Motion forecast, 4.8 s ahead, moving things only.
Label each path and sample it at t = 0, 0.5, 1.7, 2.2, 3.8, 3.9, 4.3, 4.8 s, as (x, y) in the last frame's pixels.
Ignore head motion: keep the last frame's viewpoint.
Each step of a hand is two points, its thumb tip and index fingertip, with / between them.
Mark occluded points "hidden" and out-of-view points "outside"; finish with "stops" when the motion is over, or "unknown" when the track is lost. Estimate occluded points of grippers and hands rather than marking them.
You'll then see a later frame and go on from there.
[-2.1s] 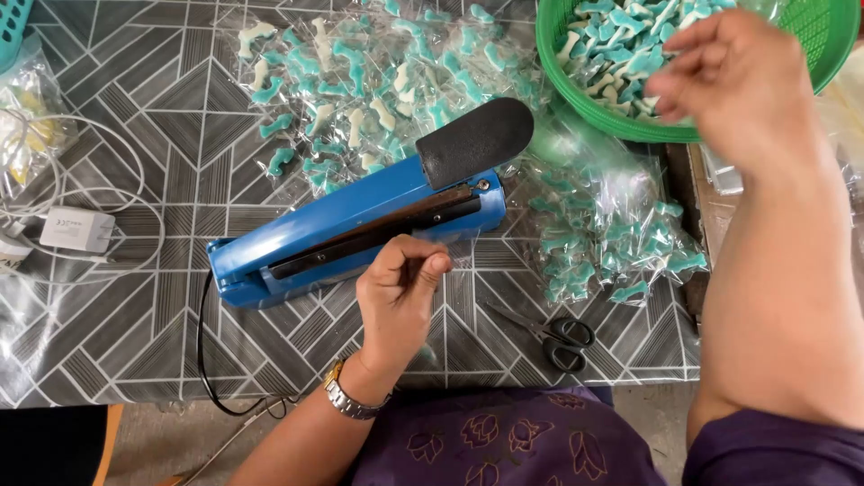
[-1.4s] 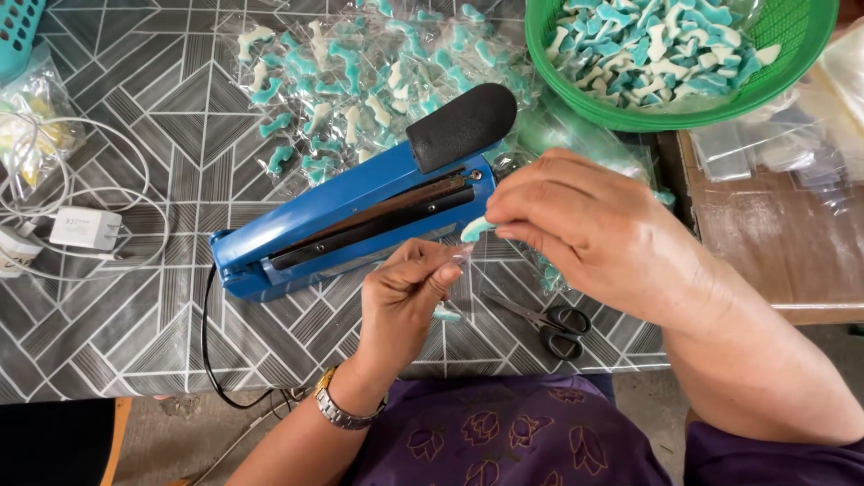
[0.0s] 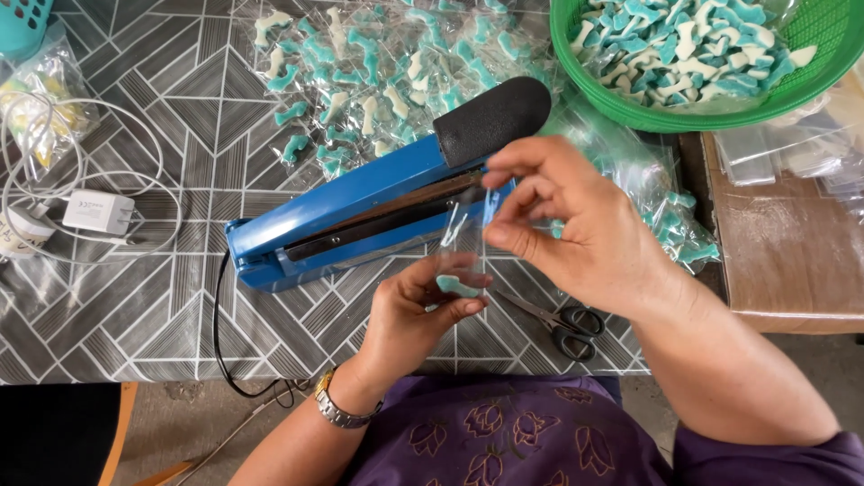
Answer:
narrow clear plastic candy sleeve: (460, 262) (456, 274) (428, 251) (423, 249) (415, 241) stops
blue and white dolphin gummy: (458, 286) (467, 287) (432, 281) (426, 261) (410, 225) stops
left hand: (479, 305)/(476, 258) (459, 286)/(453, 274) (423, 265)/(425, 265) (451, 278)/(442, 268) (406, 244)/(419, 238) stops
right hand: (488, 233)/(492, 165) (452, 266)/(451, 264) (441, 268)/(461, 229) (450, 230)/(462, 212) unknown

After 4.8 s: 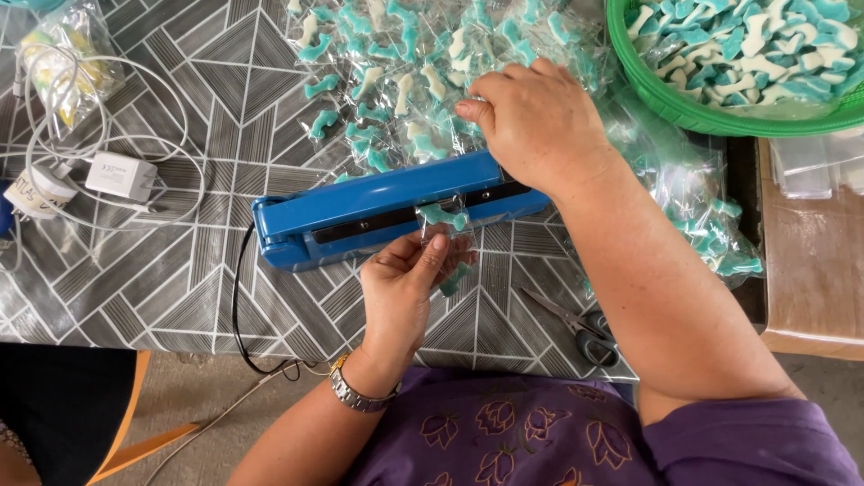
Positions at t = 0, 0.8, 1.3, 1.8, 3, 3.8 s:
blue heat sealer with black handle: (409, 204) (407, 206) (407, 206) (410, 207) (415, 187) (415, 187)
left hand: (441, 242)/(448, 235) (434, 236)/(465, 240) (451, 244)/(468, 241) (452, 243)/(462, 234) (446, 236)/(460, 240) (443, 232)/(456, 244)
right hand: (468, 109)/(472, 85) (472, 113)/(479, 102) (472, 114)/(483, 106) (473, 101)/(492, 127) (623, 153)/(609, 91) (431, 278)/(434, 189)

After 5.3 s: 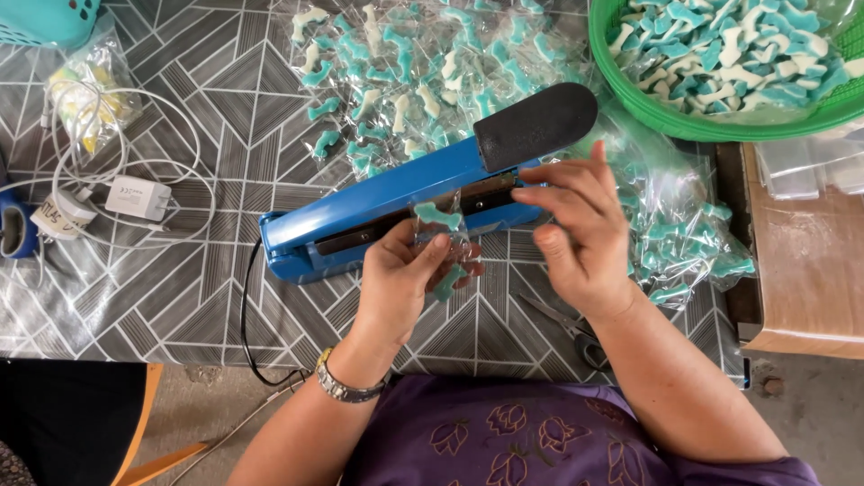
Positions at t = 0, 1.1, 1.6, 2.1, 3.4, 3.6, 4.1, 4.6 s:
blue heat sealer with black handle: (412, 196) (406, 216) (406, 217) (407, 216) (405, 210) (410, 202) stops
narrow clear plastic candy sleeve: (444, 240) (447, 262) (447, 261) stops
blue and white dolphin gummy: (437, 216) (443, 241) stops
left hand: (446, 235)/(450, 230) (452, 260)/(457, 264) (452, 261)/(457, 260) (454, 269)/(455, 259) (459, 262)/(458, 258) (458, 261)/(458, 254) (451, 271)/(447, 257) (449, 276)/(450, 255)
right hand: (541, 235)/(514, 192) (461, 107)/(482, 96) (462, 113)/(482, 110) (462, 118)/(488, 137) (475, 76)/(505, 104) (671, 75)/(599, 37) (444, 265)/(453, 193) (415, 278)/(422, 204)

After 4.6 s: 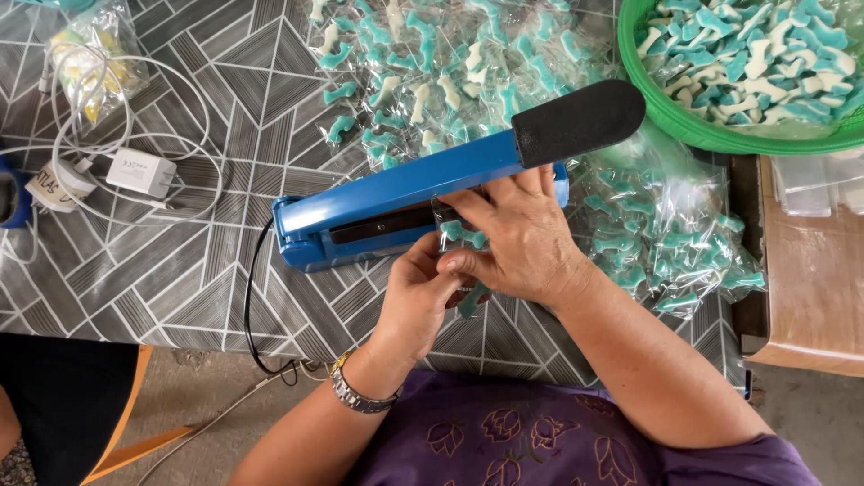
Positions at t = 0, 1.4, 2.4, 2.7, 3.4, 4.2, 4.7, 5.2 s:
narrow clear plastic candy sleeve: (463, 248) (468, 233) (497, 267) (497, 267) (492, 278) (502, 288) stops
blue and white dolphin gummy: (462, 235) (464, 209) (489, 257) (493, 255) (500, 270) (509, 289) stops
blue and white dolphin gummy: hidden hidden hidden hidden (581, 249) (512, 248) (513, 249) (498, 268)
left hand: (462, 270)/(463, 249) (486, 228)/(469, 199) (478, 237)/(483, 223) (480, 243)/(489, 231) (512, 271)/(506, 263) (514, 275)/(512, 233) (505, 269)/(499, 240) (484, 258)/(483, 244)
right hand: (434, 270)/(444, 195) (571, 221)/(545, 188) (584, 203)/(588, 195) (737, 95)/(784, 94) (612, 258)/(610, 245) (527, 243)/(534, 235) (528, 256)/(515, 231) (514, 266)/(505, 241)

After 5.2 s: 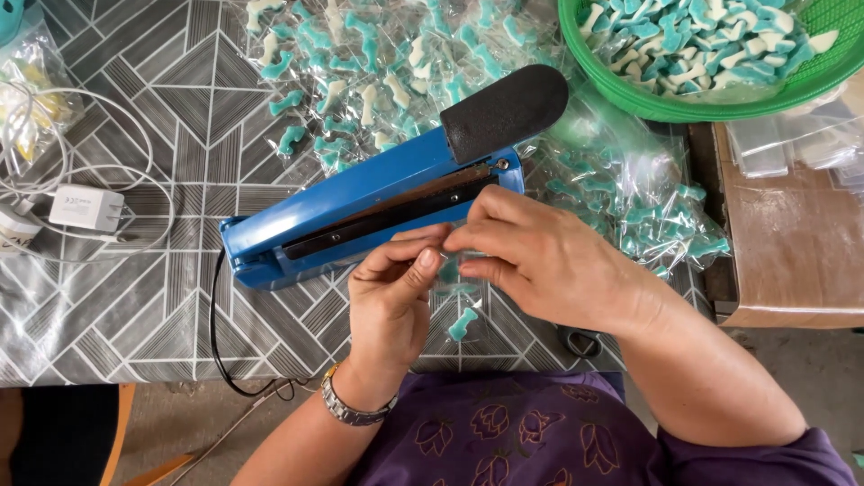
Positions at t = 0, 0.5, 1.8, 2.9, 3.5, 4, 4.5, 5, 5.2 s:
narrow clear plastic candy sleeve: (460, 290) (460, 286) (451, 288) (454, 290) (456, 268) (438, 253) (430, 251) stops
blue and white dolphin gummy: (466, 288) (460, 289) hidden (458, 297) (451, 278) (443, 272) hidden hidden hidden
blue and white dolphin gummy: (450, 269) (456, 270) hidden (451, 267) (444, 262) (430, 228) (426, 219) (415, 228) (410, 233)
left hand: (436, 260)/(433, 246) (441, 261)/(439, 250) (471, 277)/(458, 260) (466, 276)/(456, 264) (431, 247)/(438, 250) (427, 237)/(429, 227) (420, 229)/(422, 224) (421, 240)/(424, 243) (423, 235)/(429, 241)
right hand: (466, 264)/(452, 241) (472, 266)/(482, 260) (469, 256)/(466, 247) (466, 258)/(467, 212) (471, 229)/(487, 202) (450, 191)/(467, 175) (414, 270)/(419, 190) (409, 286)/(412, 188) (405, 304)/(400, 200)

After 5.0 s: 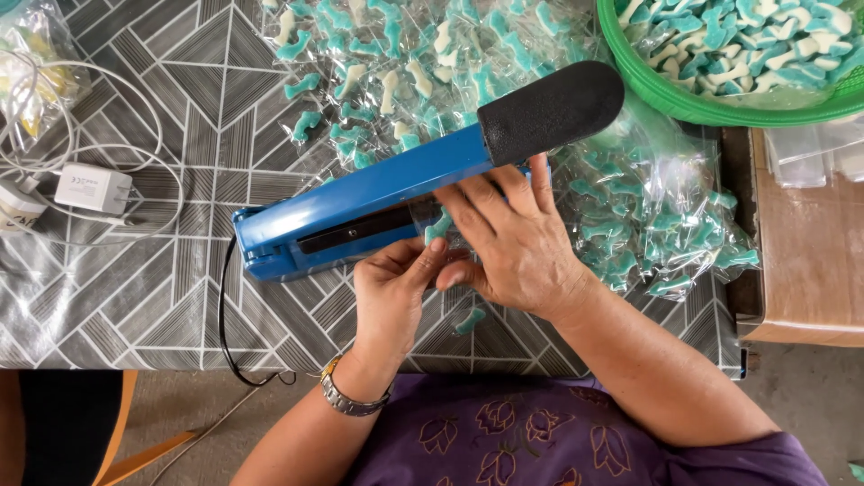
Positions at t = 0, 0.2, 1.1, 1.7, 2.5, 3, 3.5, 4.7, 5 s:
blue heat sealer with black handle: (409, 188) (409, 188) (398, 201) (401, 208) (398, 209) (399, 208) (400, 207) (411, 197) (411, 197)
left hand: (443, 239)/(445, 242) (446, 236)/(451, 241) (442, 240)/(457, 251) (449, 244)/(457, 250) (433, 311)/(486, 234) (429, 317)/(487, 238) (434, 319)/(489, 239) (448, 310)/(477, 234) (446, 308)/(469, 234)
right hand: (430, 288)/(438, 185) (425, 307)/(424, 197) (443, 84)/(481, 42) (458, 108)/(470, 69) (464, 100)/(486, 130) (467, 103)/(483, 134) (470, 100)/(486, 138) (493, 261)/(505, 163) (436, 273)/(453, 184)

